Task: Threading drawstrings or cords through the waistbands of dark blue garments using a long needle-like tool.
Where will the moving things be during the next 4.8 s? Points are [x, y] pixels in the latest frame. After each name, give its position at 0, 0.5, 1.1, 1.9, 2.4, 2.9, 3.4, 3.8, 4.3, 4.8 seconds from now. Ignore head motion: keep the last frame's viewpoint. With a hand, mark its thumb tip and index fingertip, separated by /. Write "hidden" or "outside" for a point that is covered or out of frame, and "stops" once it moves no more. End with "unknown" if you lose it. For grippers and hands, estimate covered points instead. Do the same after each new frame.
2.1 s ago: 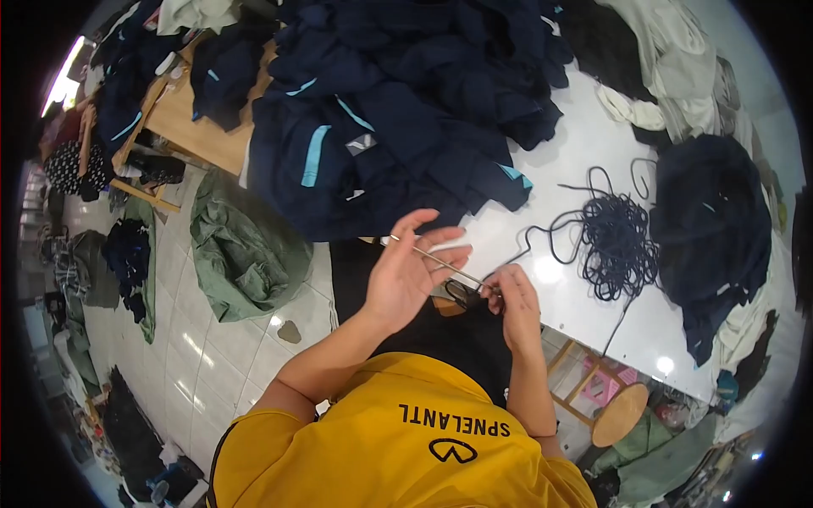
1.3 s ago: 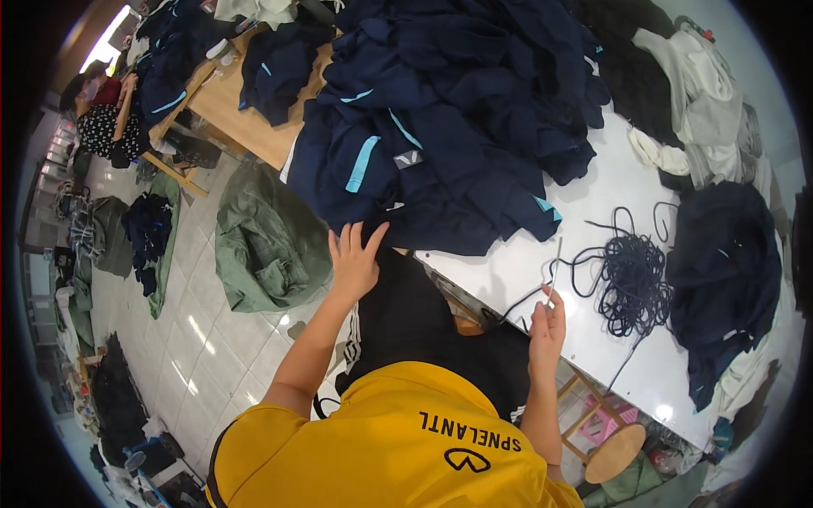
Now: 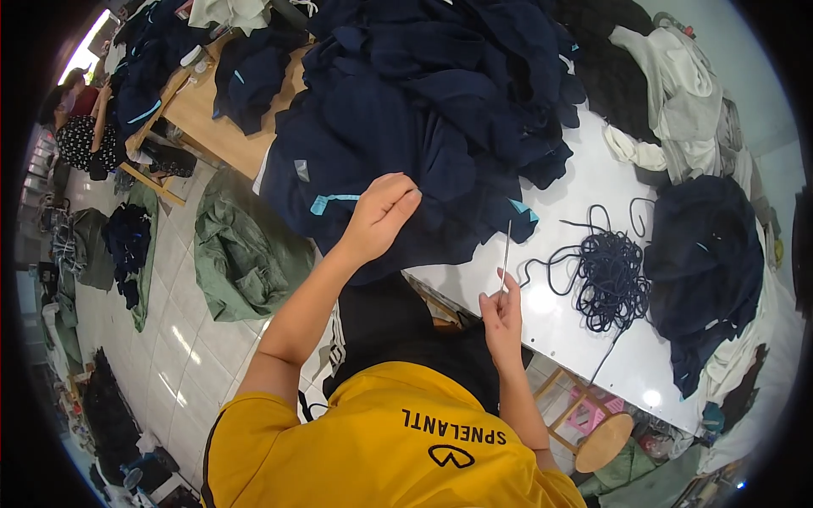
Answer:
long metal threading needle: [506, 257] hidden hidden [525, 289] [528, 301] [505, 295] [491, 289] [495, 293] [504, 314] [512, 335]
navy shorts with light blue trim: [400, 184] [486, 342] [458, 272] [462, 273] [463, 269] [462, 277] [462, 282] [459, 284] [454, 279] [458, 291]
navy drawstring cord: [531, 267] [551, 262] [562, 257] stops
left hand: [418, 199]/[411, 205] [400, 443]/[421, 417] [422, 206]/[426, 192] [379, 205]/[397, 206] [483, 216]/[483, 206] [493, 217]/[456, 234] [501, 233]/[462, 244] [487, 253]/[473, 257] [500, 326]/[500, 324] [459, 330]/[462, 320]
right hand: [480, 300]/[497, 274] [502, 287]/[525, 261] [540, 292]/[562, 272] [534, 315]/[535, 304] [536, 328]/[537, 316] [524, 321]/[522, 310] [512, 310]/[510, 301] [510, 309]/[509, 304] [484, 326]/[509, 280] [489, 339]/[504, 302]

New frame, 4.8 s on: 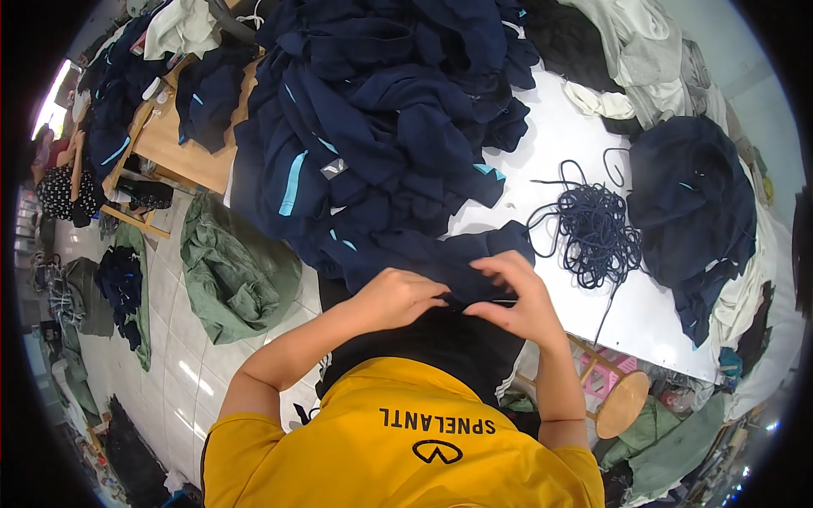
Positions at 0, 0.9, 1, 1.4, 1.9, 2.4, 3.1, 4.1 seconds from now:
navy shorts with light blue trim: [432, 264] [421, 271] [423, 275] [458, 267] [474, 274] [486, 331] [414, 74] [422, 236]
navy drawstring cord: [536, 213] [545, 225] [545, 221] [550, 219] [548, 207] [527, 264] hidden [541, 218]
left hand: [440, 305]/[442, 294] [442, 289]/[436, 273] [451, 297]/[439, 286] [397, 208]/[397, 194] [477, 197]/[497, 185] [487, 329]/[466, 313] outside [487, 282]/[475, 266]
right hand: [470, 308]/[479, 267] [475, 282]/[501, 283] [461, 283]/[488, 280] [572, 252]/[562, 252] [534, 266]/[540, 231] [541, 316]/[562, 307] [640, 238]/[608, 224] [504, 304]/[503, 255]

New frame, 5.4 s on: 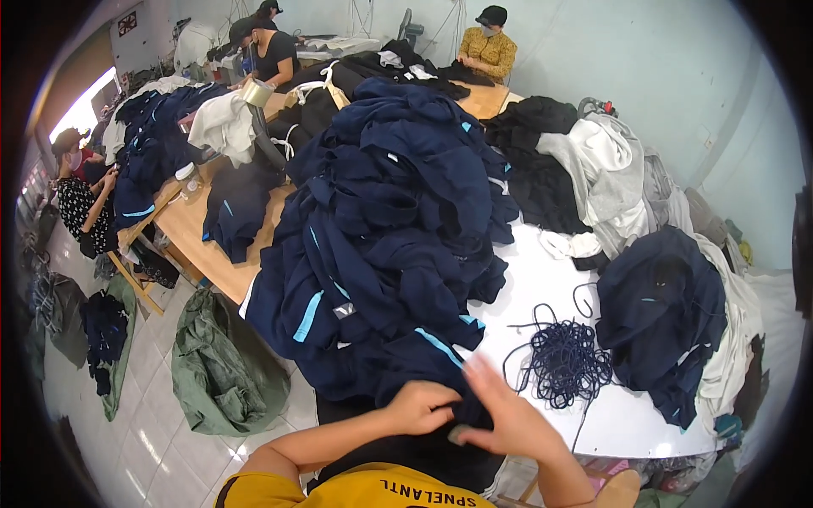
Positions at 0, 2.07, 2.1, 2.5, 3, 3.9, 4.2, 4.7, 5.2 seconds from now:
navy shorts with light blue trim: [406, 371] [411, 385] [410, 385] [407, 375] [419, 363] [464, 380] [463, 377] [454, 378] [452, 366]
left hand: [450, 412]/[458, 401] [454, 448]/[457, 439] [454, 448]/[458, 439] [467, 423]/[467, 414] [428, 327]/[440, 328] [506, 370]/[506, 352] [464, 395]/[446, 382] [447, 403]/[432, 388] [472, 409]/[473, 399]
right hand: [464, 435]/[470, 368] [464, 455]/[465, 396] [460, 459]/[459, 400] [458, 435]/[471, 404] [476, 367]/[501, 319] [519, 374]/[519, 343] [528, 392]/[541, 386] [531, 398]/[549, 397] [476, 403]/[506, 330]

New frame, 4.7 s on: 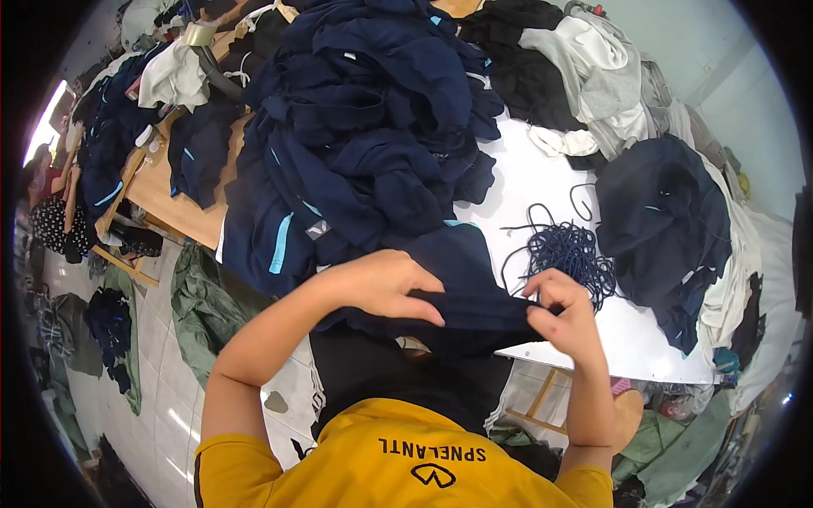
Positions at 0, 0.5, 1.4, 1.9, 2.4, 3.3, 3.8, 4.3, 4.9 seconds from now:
navy shorts with light blue trim: [445, 292] [440, 279] [435, 311] [434, 317] [438, 319] [308, 246] [412, 312] [397, 307] [397, 306]
navy drawstring cord: [506, 264] [506, 263] [507, 261] [503, 272] [505, 272] [470, 276] [467, 270] stops
left hand: [439, 324]/[422, 305] [469, 329]/[468, 316] [425, 274]/[425, 263] [412, 341]/[421, 331] [439, 354]/[431, 350] [187, 139]/[201, 120] [423, 287]/[417, 266] [448, 333]/[429, 321] [405, 308]/[404, 298]
right hand: [534, 313]/[554, 313] [470, 323]/[499, 233] [493, 298]/[491, 287] [532, 304]/[531, 297] [529, 304]/[521, 288] [451, 325]/[472, 276] [494, 296]/[490, 288] [475, 333]/[454, 291] [470, 308]/[475, 308]

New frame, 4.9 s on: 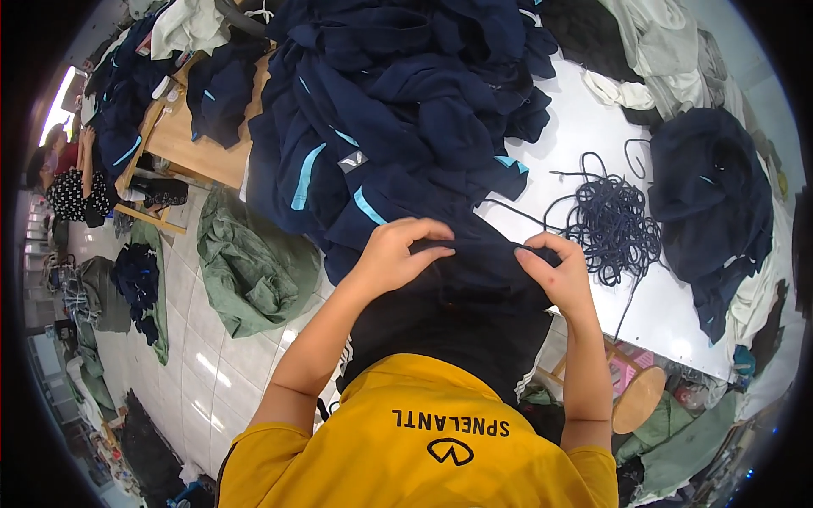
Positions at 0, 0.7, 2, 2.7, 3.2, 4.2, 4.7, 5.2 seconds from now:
long metal threading needle: hidden hidden [243, 190] [223, 122] [219, 102] [259, 203] [163, 255] [282, 229]
navy shorts with light blue trim: [438, 248] [431, 244] [435, 203] [399, 211] [472, 203] [471, 225] [486, 230] [478, 226]
navy drawstring cord: [514, 210] [511, 207] [551, 228] [537, 253] [293, 110] [431, 178] [354, 223] [395, 231]
left hand: [447, 251]/[447, 239] [446, 259]/[459, 262] [261, 185]/[283, 178] [267, 87]/[280, 88] [169, 95]/[178, 93] [124, 219]/[133, 214] [99, 266]/[105, 276] [199, 218]/[198, 204]
right hand: [520, 256]/[524, 256] [529, 271]/[528, 270] [584, 180]/[613, 114] [465, 284]/[448, 284] [630, 229]/[628, 216] [525, 180]/[529, 165] [577, 208]/[584, 177] [491, 212]/[495, 162]

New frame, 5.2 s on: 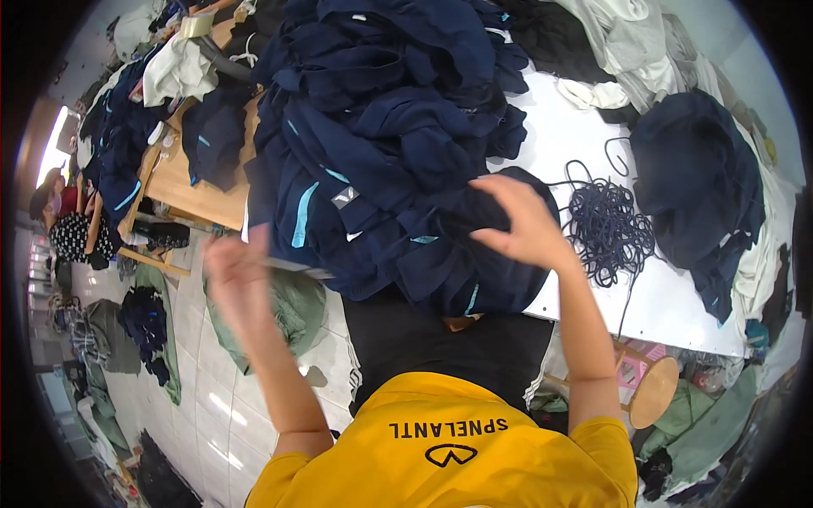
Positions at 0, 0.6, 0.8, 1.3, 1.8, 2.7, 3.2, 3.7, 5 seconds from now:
long metal threading needle: [287, 265] [351, 231] [359, 243] [274, 246] hidden hidden hidden [432, 269] hidden
navy shorts with light blue trim: [470, 248] [487, 232] [487, 232] [487, 232] [487, 235] [473, 230] [483, 239] [727, 156] [705, 169]
navy drawstring cord: [394, 260] [445, 255] [448, 244] [456, 221] [456, 221] [530, 223] [564, 225] hidden hidden
left hand: [208, 259]/[206, 245] [278, 222]/[280, 215] [293, 230]/[289, 222] [280, 231]/[274, 229] [424, 245]/[428, 241] [310, 191]/[309, 167] [476, 341]/[501, 286] [450, 281]/[458, 251] unknown
right hand: [482, 233]/[480, 186] [447, 252]/[428, 270] [431, 262]/[426, 267] [456, 294]/[455, 282] [535, 197]/[539, 190] [638, 198]/[641, 167] [545, 181]/[540, 160] [694, 184]/[695, 176] [540, 419]/[536, 414]

